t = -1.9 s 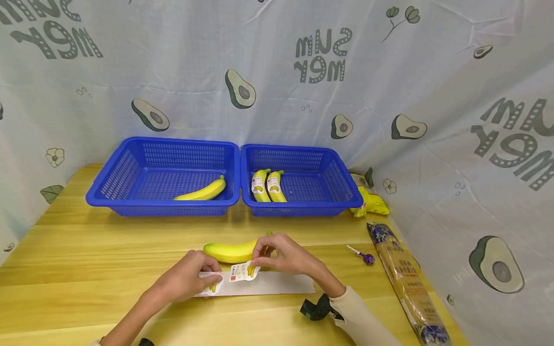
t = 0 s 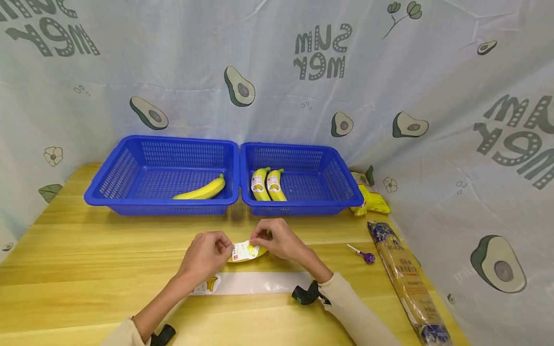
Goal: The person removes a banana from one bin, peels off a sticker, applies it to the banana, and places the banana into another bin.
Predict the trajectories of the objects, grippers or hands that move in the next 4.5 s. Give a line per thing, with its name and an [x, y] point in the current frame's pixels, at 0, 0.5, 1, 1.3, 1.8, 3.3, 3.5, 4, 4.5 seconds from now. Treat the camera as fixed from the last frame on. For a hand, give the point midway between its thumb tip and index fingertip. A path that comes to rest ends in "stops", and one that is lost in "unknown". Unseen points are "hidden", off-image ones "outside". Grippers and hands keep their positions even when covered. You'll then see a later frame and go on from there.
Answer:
yellow banana: [236, 254] [238, 253] [239, 252] [239, 252] [241, 257] [267, 242] [273, 235] [280, 195] [281, 175]
white banana sticker: [245, 251] [245, 252] [243, 252] [243, 253] [244, 257] [270, 245] [276, 237] [281, 194] [281, 171]
left hand: [238, 254] [241, 254] [245, 256] [244, 256] [242, 259] [247, 225] [251, 218] [259, 209] [262, 204]
right hand: [261, 244] [257, 248] [255, 254] [257, 254] [256, 251] [276, 235] [284, 227] [293, 185] [295, 165]

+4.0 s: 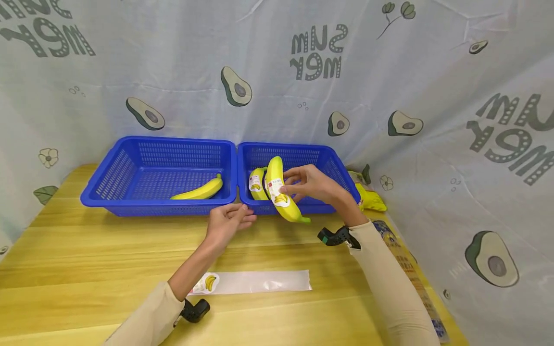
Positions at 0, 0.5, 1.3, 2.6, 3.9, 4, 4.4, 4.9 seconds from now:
yellow banana: [278, 194] [279, 174] [285, 175] [284, 183] [279, 181] stops
white banana sticker: [279, 193] [278, 171] [284, 171] [284, 182] stops
left hand: [256, 208] [260, 204] [259, 203] [257, 204] [224, 214] [220, 214] [195, 211] [159, 209]
right hand: [291, 184] [292, 164] [297, 167] [296, 182] [280, 167] [276, 167] [252, 170] [224, 173]

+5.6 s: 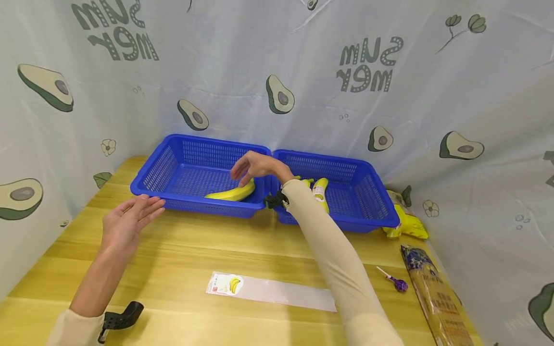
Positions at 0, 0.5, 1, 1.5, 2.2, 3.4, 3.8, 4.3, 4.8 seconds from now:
yellow banana: [235, 194] [235, 194] [233, 194] [233, 194] [225, 188] [226, 182] [228, 186] [231, 191] [243, 204]
left hand: [157, 197] [150, 194] [150, 191] [151, 191] [150, 193] [151, 193] [150, 195] [149, 195] [172, 203]
right hand: [244, 182] [241, 184] [242, 190] [246, 193] [237, 186] [240, 182] [241, 185] [248, 191] [259, 205]

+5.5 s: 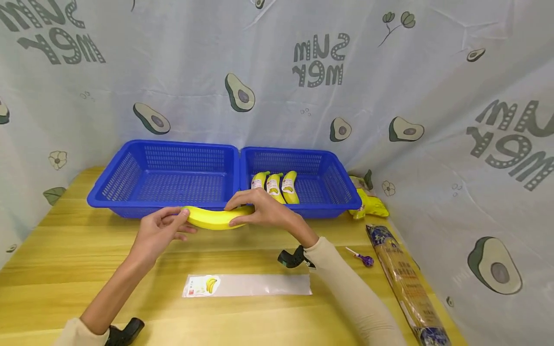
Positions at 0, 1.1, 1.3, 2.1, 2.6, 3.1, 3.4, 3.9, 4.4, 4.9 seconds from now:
yellow banana: [216, 219] [235, 247] [237, 250] [235, 252] [235, 251] [235, 251] [234, 250] [228, 249] stops
left hand: [196, 211] [216, 243] [219, 247] [219, 249] [218, 248] [214, 262] [214, 275] [211, 288] stops
right hand: [236, 220] [261, 248] [263, 251] [263, 251] [262, 252] [259, 249] [255, 251] [248, 256] [240, 262] [238, 266]

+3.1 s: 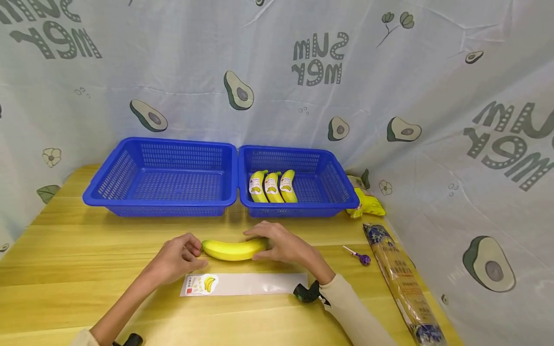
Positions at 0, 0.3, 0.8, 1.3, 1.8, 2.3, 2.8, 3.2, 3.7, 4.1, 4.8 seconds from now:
white banana sticker: [202, 284] [202, 284] [202, 284] [204, 285] [202, 286] [221, 282] [232, 271] [234, 265] [235, 268] stops
white sticker backing strip: [244, 284] [244, 284] [244, 284] [246, 284] [245, 282] [259, 270] [267, 267] [269, 262] [271, 265] [273, 269] [275, 273]
left hand: [212, 261] [212, 274] [209, 287] [207, 289] [211, 289] [229, 285] [237, 269] [230, 263] [232, 263] stops
right hand: [257, 248] [254, 250] [247, 255] [238, 261] [236, 265] [233, 273] [240, 264] [244, 262] [240, 266] stops

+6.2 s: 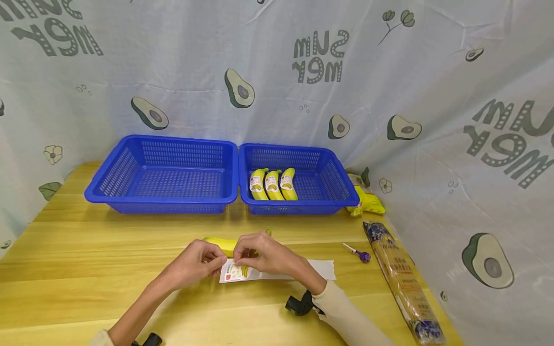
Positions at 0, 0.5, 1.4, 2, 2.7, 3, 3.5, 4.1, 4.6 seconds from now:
white banana sticker: [236, 271] [236, 270] [237, 268] [239, 263] [235, 255] [235, 250] [240, 248] stops
white sticker backing strip: [276, 271] [274, 269] [272, 275] [271, 283] stops
left hand: [234, 267] [233, 272] [226, 278] [227, 273] [232, 256] [231, 253] [235, 249] stops
right hand: [245, 267] [244, 266] [243, 262] [245, 258] [241, 249] [248, 244] [254, 240] [253, 241] [252, 245]

